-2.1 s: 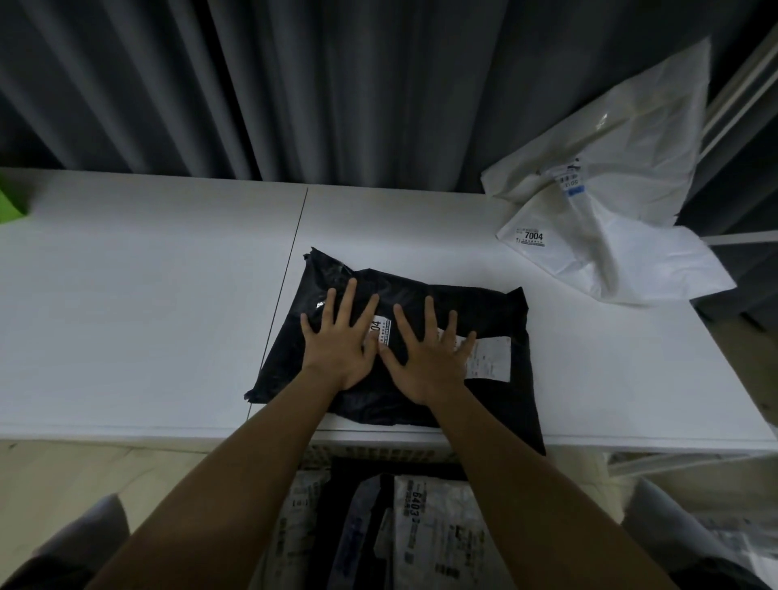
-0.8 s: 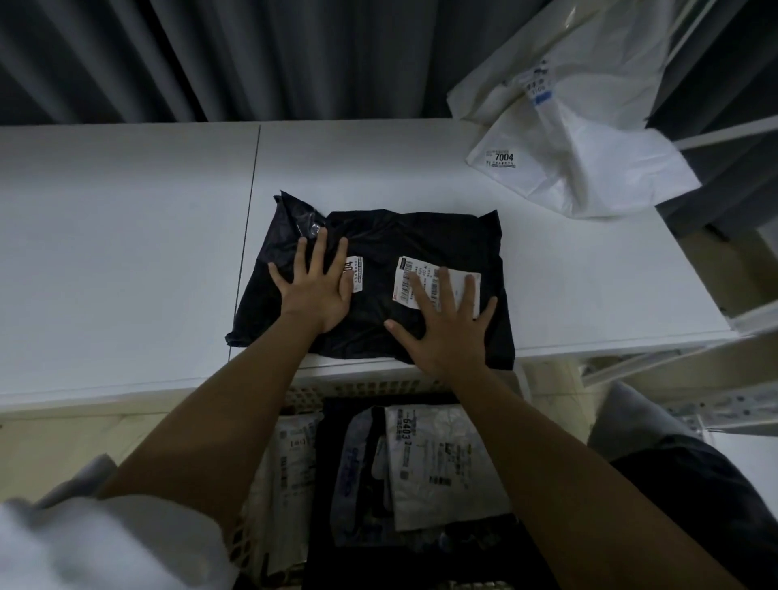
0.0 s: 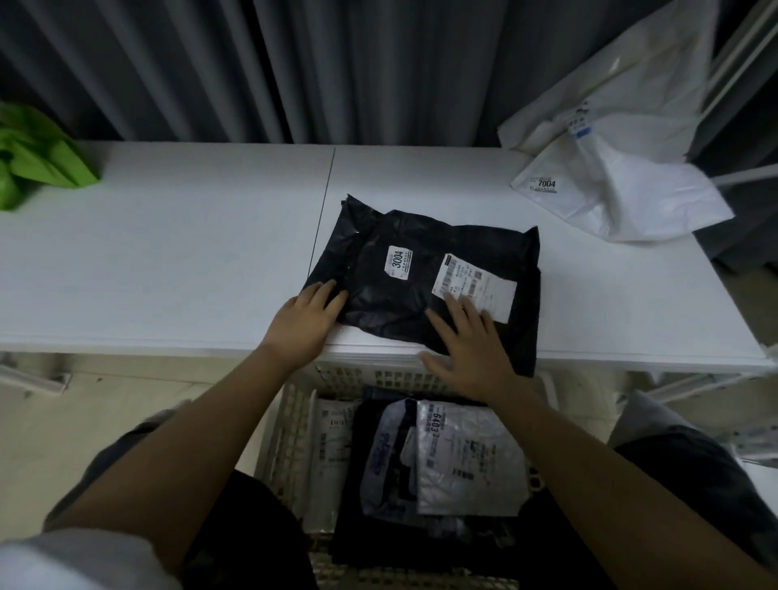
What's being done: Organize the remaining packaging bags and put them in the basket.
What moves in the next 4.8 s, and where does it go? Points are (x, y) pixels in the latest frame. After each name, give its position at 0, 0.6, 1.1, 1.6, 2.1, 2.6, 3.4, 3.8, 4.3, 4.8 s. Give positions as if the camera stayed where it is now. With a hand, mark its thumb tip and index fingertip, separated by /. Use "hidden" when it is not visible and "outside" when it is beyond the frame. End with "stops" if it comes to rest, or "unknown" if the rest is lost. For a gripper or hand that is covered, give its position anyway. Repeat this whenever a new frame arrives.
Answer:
left hand: (305, 340)/(331, 302) (266, 348)/(285, 341) (414, 286)/(400, 227) (414, 296)/(407, 236) (414, 298)/(403, 247) (417, 298)/(400, 239) (406, 289)/(385, 251) (404, 296)/(385, 260) (393, 294)/(384, 261) (387, 286)/(378, 252)
right hand: (422, 351)/(432, 312) (492, 364)/(468, 314) (421, 281)/(429, 244) (413, 290)/(428, 240) (418, 280)/(432, 236) (429, 278)/(452, 235) (418, 304)/(432, 266) (416, 306)/(434, 267) (403, 314)/(412, 284) (398, 296)/(403, 268)

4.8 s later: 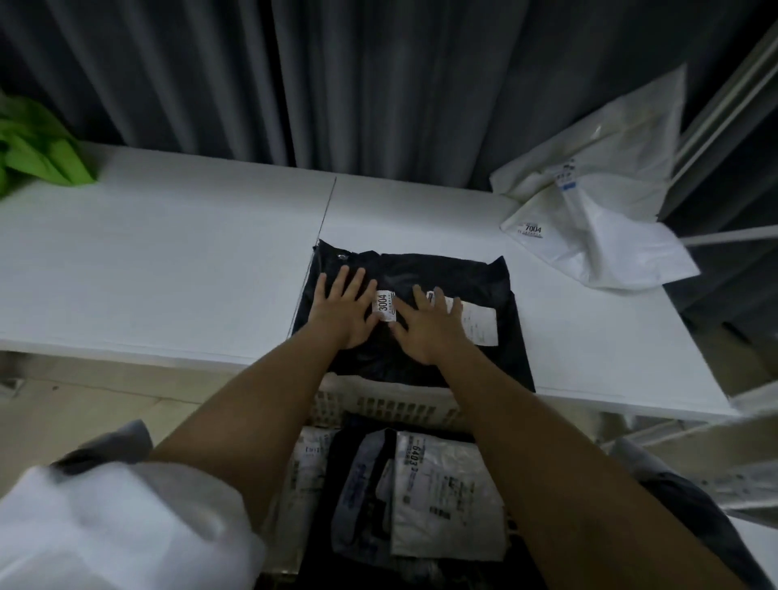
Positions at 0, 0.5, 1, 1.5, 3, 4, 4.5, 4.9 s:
green plastic mailer bag: (34, 146) (34, 146) (34, 146) (55, 149) (333, 182) (438, 238) (425, 229) (423, 250)
left hand: (379, 310)/(372, 276) (170, 264)/(178, 265) outside outside (94, 171)/(118, 174) (391, 315)/(377, 340) (346, 287)/(344, 302) (290, 269)/(294, 278)
right hand: (390, 320)/(396, 294) (220, 257)/(214, 251) (13, 198)/(8, 204) outside (312, 211)/(390, 175) (539, 305)/(556, 280) (525, 306)/(535, 280) (541, 318)/(546, 295)

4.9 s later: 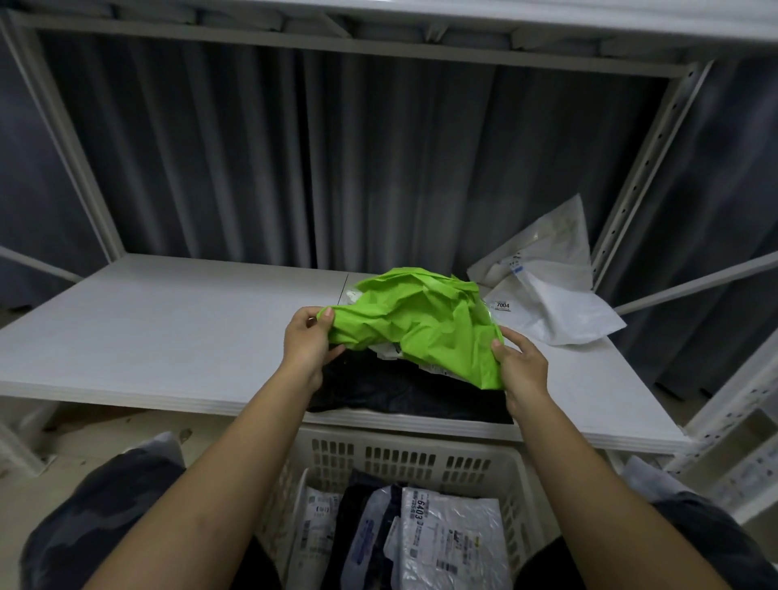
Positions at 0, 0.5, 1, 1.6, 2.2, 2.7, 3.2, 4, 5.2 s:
green plastic mailer bag: (417, 324) (403, 345) (390, 366) (394, 371) (406, 365) (397, 377) (384, 370) (373, 366) (395, 399)
left hand: (327, 308)/(329, 314) (325, 286)/(329, 284) (341, 280)/(347, 274) (316, 294)/(317, 288) (345, 288)/(343, 275) (378, 297)/(382, 306) (335, 289)/(340, 295) (319, 288)/(324, 294) (304, 307)/(306, 315)
right hand: (495, 342)/(497, 327) (511, 363)/(504, 343) (433, 341)/(428, 309) (447, 339)/(447, 336) (453, 331)/(447, 326) (464, 322)/(462, 302) (456, 370)/(440, 354) (422, 388)/(437, 370) (492, 349)/(493, 373)

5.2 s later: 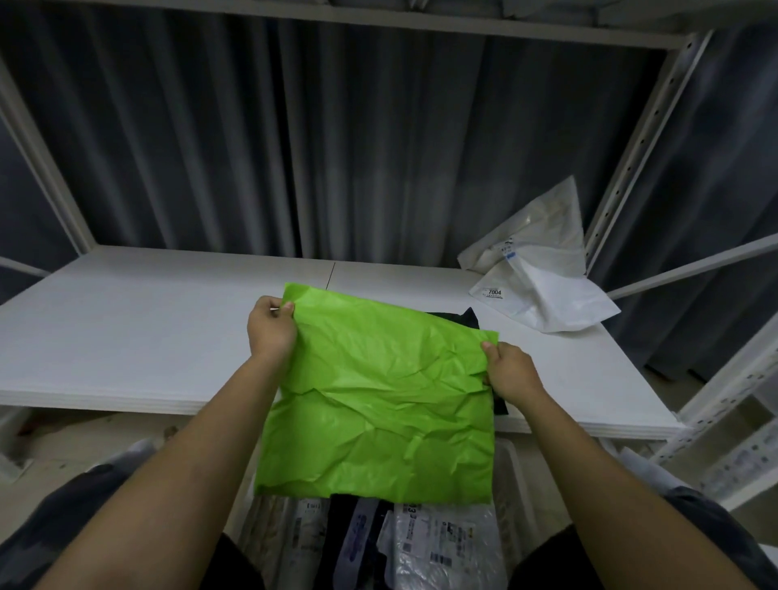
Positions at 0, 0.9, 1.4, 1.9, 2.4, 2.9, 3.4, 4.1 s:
green plastic mailer bag: (383, 399) (402, 352) (399, 341) (402, 336) (397, 347) (395, 354) (401, 324) (397, 346)
left hand: (285, 302)/(286, 310) (330, 314)/(313, 323) (326, 313)/(309, 328) (317, 315)/(315, 316) (329, 325)/(305, 314) (325, 371)/(313, 377) (317, 335)/(311, 338) (392, 326)/(382, 299)
right hand: (485, 341)/(486, 366) (463, 296)/(466, 309) (463, 336)/(471, 331) (491, 356)/(495, 341) (472, 356)/(497, 341) (468, 408)/(484, 406) (498, 368)/(502, 338) (401, 344)/(403, 318)

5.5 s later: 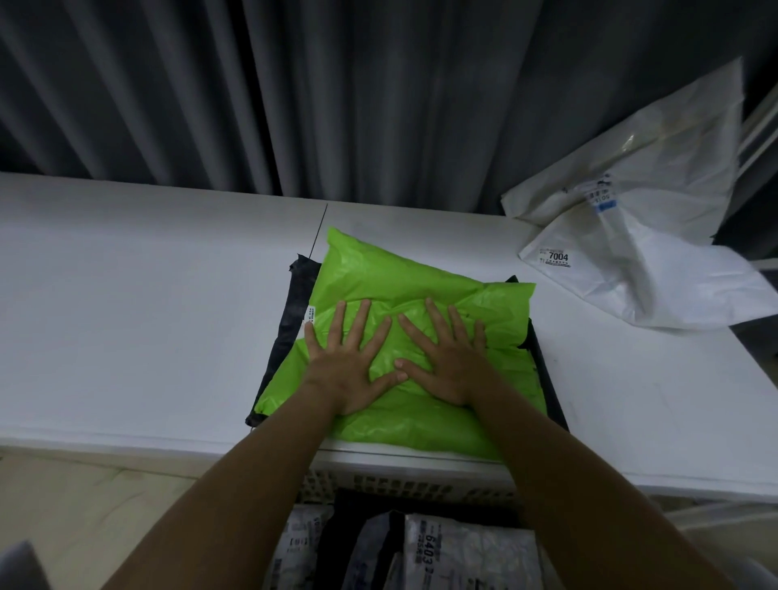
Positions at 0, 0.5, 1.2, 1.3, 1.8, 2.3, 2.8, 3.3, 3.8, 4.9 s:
green plastic mailer bag: (407, 350) (412, 373) (413, 371) (411, 370) (413, 366) (418, 355) (408, 354) stops
left hand: (405, 375)/(389, 314) (397, 411)/(390, 334) (393, 419)/(394, 329) (393, 418)/(392, 328) (402, 415)/(383, 314) (401, 380)/(383, 286) (403, 348)/(380, 268) (406, 352)/(384, 284) (415, 353)/(397, 292) (407, 394)/(385, 326)
right hand: (394, 362)/(400, 314) (471, 349)/(468, 325) (517, 288)/(518, 286) (514, 282)/(523, 272) (518, 329)/(519, 309) (468, 293)/(503, 243) (415, 337)/(430, 287) (413, 340)/(425, 295) (413, 341)/(427, 298) (420, 385)/(438, 328)

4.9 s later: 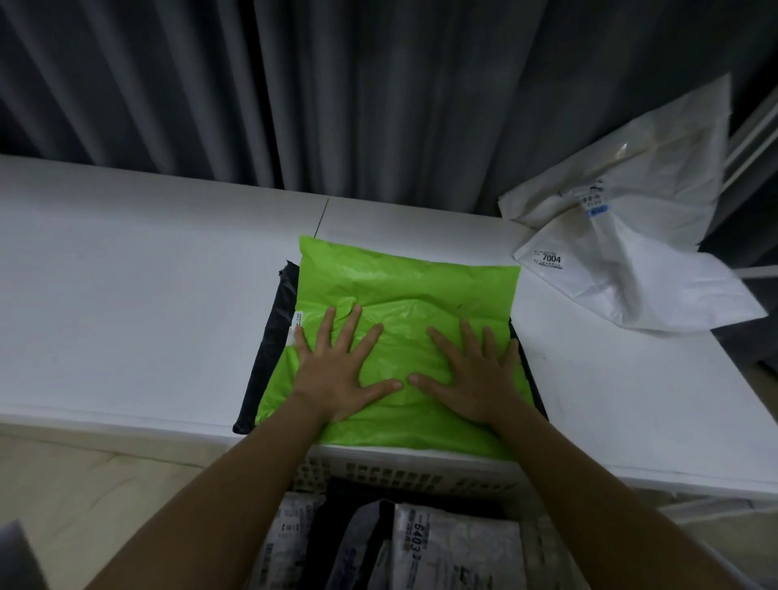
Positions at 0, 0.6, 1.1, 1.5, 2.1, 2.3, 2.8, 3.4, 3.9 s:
black plastic mailer bag: (270, 344) (270, 344) (270, 344) (270, 344) (270, 344) (270, 344) (275, 307) outside outside
green plastic mailer bag: (401, 348) (400, 349) (404, 356) (405, 356) (410, 352) (411, 353) (401, 355) (420, 549) outside
left hand: (400, 383)/(381, 317) (399, 381)/(381, 315) (375, 374)/(378, 276) (375, 378)/(374, 282) (377, 377)/(374, 287) (378, 376)/(373, 287) (307, 322)/(259, 329) (297, 499)/(288, 484) outside/(297, 567)
right hand: (413, 374)/(431, 321) (380, 316)/(385, 280) (378, 320)/(387, 279) (401, 325)/(425, 282) (385, 416)/(395, 340) (386, 411)/(396, 341) (491, 360)/(523, 335) outside/(569, 556) outside/(551, 563)

